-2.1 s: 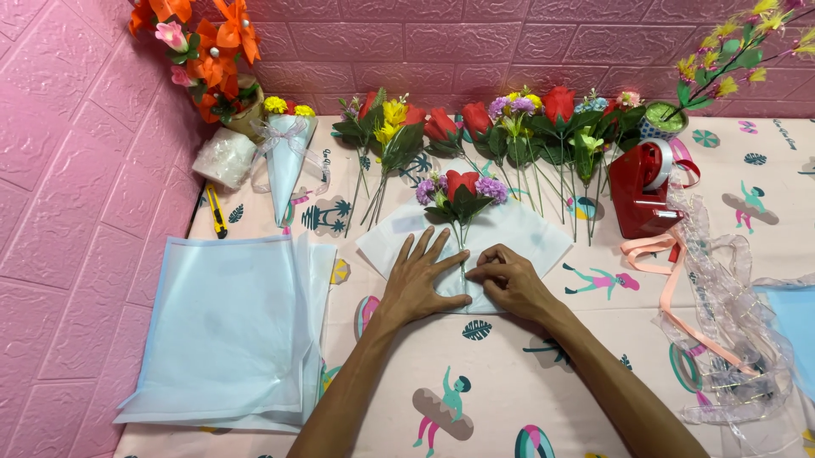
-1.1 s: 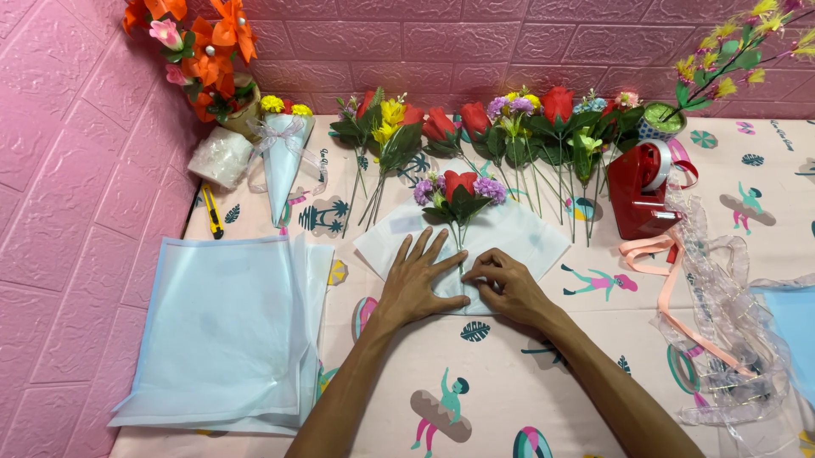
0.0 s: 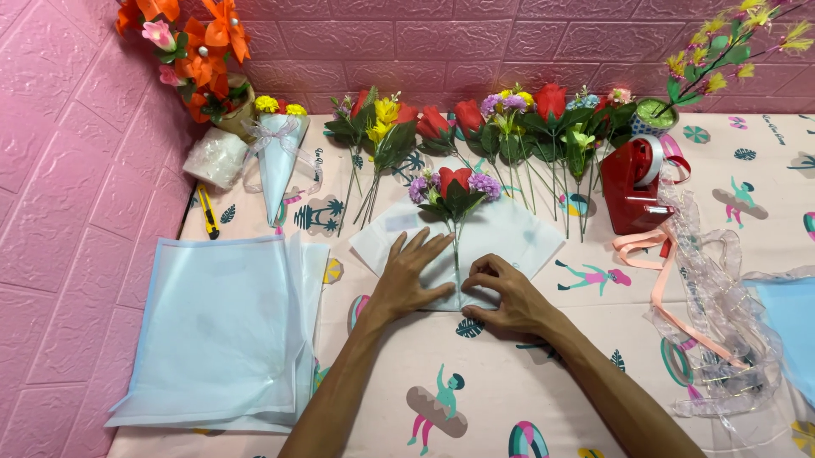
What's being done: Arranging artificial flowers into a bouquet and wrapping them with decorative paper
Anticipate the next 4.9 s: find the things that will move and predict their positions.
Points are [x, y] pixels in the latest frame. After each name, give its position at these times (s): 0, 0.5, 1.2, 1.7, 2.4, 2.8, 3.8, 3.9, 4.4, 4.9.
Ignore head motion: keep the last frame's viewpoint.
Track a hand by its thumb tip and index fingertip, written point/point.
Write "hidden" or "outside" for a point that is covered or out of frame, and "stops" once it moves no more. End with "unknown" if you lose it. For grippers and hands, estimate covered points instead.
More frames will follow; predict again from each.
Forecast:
left hand: [455, 291]/[455, 241] [424, 307]/[443, 284] [441, 285]/[443, 276] [449, 282]/[448, 272] [446, 267]/[439, 226] [447, 270]/[439, 226] [376, 218]/[367, 194] [377, 218]/[370, 196] [377, 221]/[381, 214] [410, 244]/[392, 225]
right hand: [465, 316]/[466, 293] [462, 319]/[460, 306] [462, 312]/[460, 308] [461, 314]/[454, 305] [460, 312]/[456, 305] [454, 298]/[449, 280] stops

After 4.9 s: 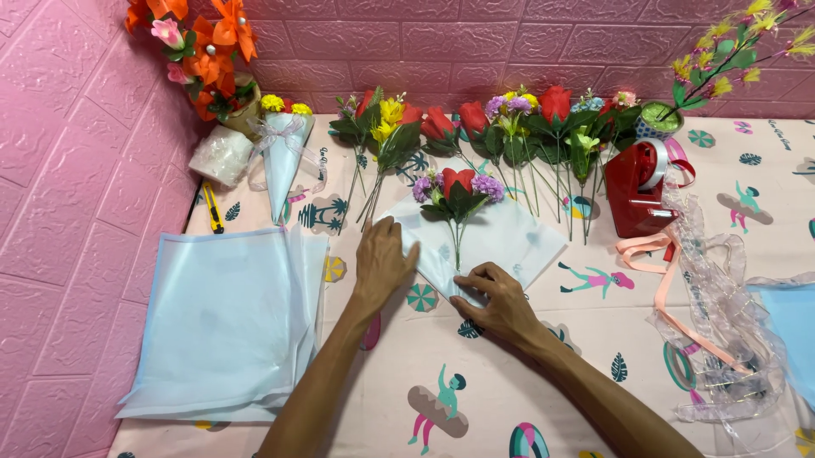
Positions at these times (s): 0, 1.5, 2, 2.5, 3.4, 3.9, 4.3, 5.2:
pale blue folded wrapping paper: [476, 244] [476, 243] [476, 241] [477, 246] [476, 246] [497, 223] [494, 238] [503, 237]
piece of clear tape: hidden hidden hidden hidden [654, 196] [444, 247] [421, 242] [432, 244]
left hand: [414, 245]/[396, 226] [443, 275]/[399, 222] [451, 285]/[398, 219] [450, 285]/[398, 220] [450, 286]/[397, 222] [452, 287]/[397, 222] [449, 285]/[397, 221] [441, 276]/[402, 221]
right hand: [454, 302]/[457, 281] [454, 301]/[457, 283] [477, 298]/[471, 286] [665, 204]/[675, 206] [661, 203]/[660, 195] [448, 252]/[445, 244] [425, 257]/[419, 225] [439, 254]/[433, 229]

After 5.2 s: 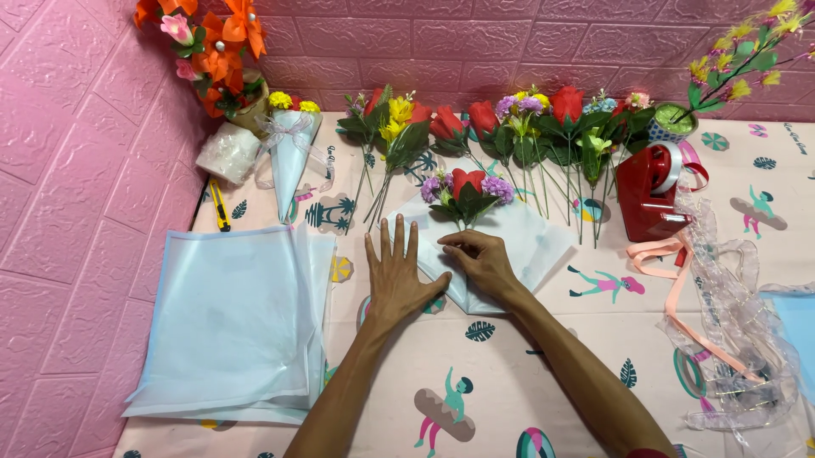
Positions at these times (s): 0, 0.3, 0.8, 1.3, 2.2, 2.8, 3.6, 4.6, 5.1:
pale blue folded wrapping paper: [512, 239] [510, 239] [509, 237] [508, 239] [510, 239] [513, 240] [513, 238] [487, 242] [488, 241]
left hand: [448, 278]/[409, 221] [448, 278]/[409, 222] [447, 278]/[409, 221] [446, 282]/[409, 223] [447, 278]/[410, 222] [448, 278]/[410, 222] [449, 277]/[411, 221] [422, 250]/[395, 217] [437, 260]/[422, 226]
right hand: [446, 255]/[441, 230] [443, 250]/[440, 236] [438, 243]/[437, 223] [438, 242]/[438, 216] [455, 263]/[435, 247] [456, 261]/[445, 253] [458, 262]/[441, 251] [466, 301]/[465, 298] [480, 275]/[478, 266]

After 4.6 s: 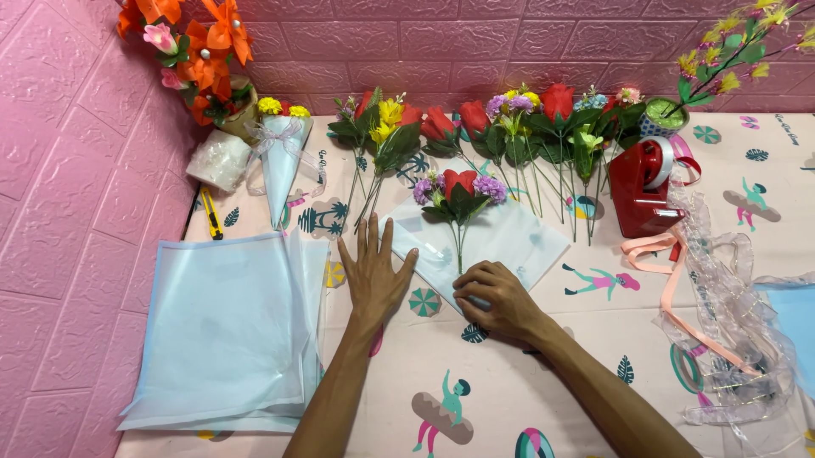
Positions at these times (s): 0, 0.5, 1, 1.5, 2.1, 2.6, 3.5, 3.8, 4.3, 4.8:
piece of clear tape: hidden hidden hidden hidden hidden [671, 214] [453, 252] [442, 261] [469, 234] [467, 248]
left hand: [415, 253]/[387, 220] [430, 263]/[414, 229] [429, 260]/[410, 227] [408, 251]/[387, 231] [402, 248]/[387, 232] [421, 258]/[416, 256] [446, 273]/[436, 246] [441, 269]/[431, 247] [443, 272]/[434, 254] [442, 268]/[432, 242]
right hand: [460, 303]/[459, 300] [473, 276]/[472, 267] [474, 290]/[457, 283] [477, 286]/[464, 274] [669, 204]/[676, 204] [682, 213]/[683, 219] [484, 276]/[458, 253] [471, 283]/[445, 259] [469, 247]/[469, 222] [469, 251]/[471, 245]

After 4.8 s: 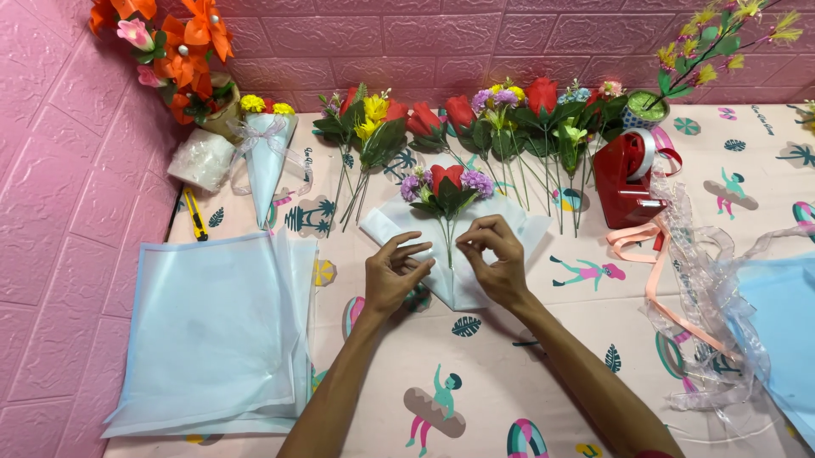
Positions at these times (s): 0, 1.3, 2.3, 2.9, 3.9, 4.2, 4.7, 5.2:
pale blue folded wrapping paper: [444, 248] [469, 232] [469, 231] [468, 236] stops
piece of clear tape: [456, 243] [454, 271] hidden hidden hidden hidden hidden hidden
left hand: [431, 263]/[421, 238] [453, 312]/[457, 266] [452, 303]/[456, 267] [453, 302]/[456, 267] [452, 301]/[455, 266] [450, 294]/[453, 262] stops
right hand: [458, 246]/[460, 240] [455, 286]/[452, 245] [460, 281]/[458, 254] [469, 287]/[456, 286] [472, 289]/[459, 289] [464, 297]/[459, 290] [476, 300]/[464, 288] [460, 304]/[452, 294]

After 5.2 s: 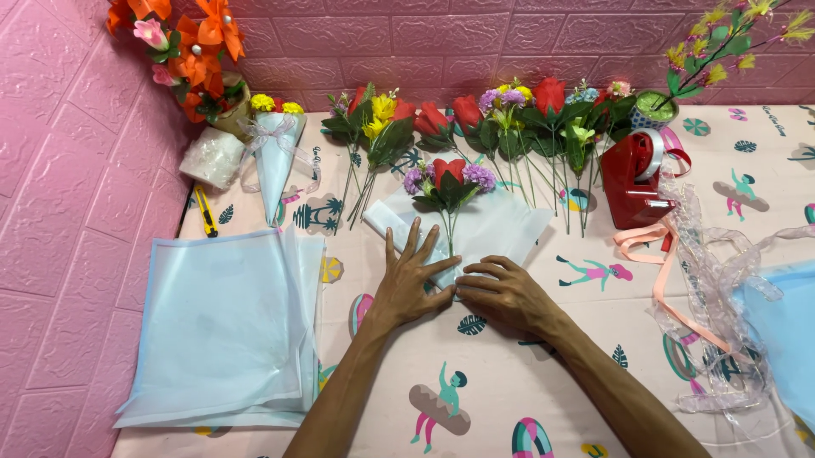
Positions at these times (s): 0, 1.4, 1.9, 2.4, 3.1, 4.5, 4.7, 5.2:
left hand: [454, 291]/[459, 260] [455, 306]/[452, 257] [455, 306]/[454, 292] [455, 302]/[458, 285] [457, 297]/[458, 284] [465, 284]/[471, 273] [474, 289]/[471, 278] [475, 292]/[477, 275]
right hand: [467, 303]/[460, 293] [467, 289]/[444, 267] [461, 283]/[458, 263] [524, 201]/[529, 193] [519, 213]/[529, 210] [490, 242]/[518, 220] [494, 237]/[517, 222] [495, 236]/[518, 227]

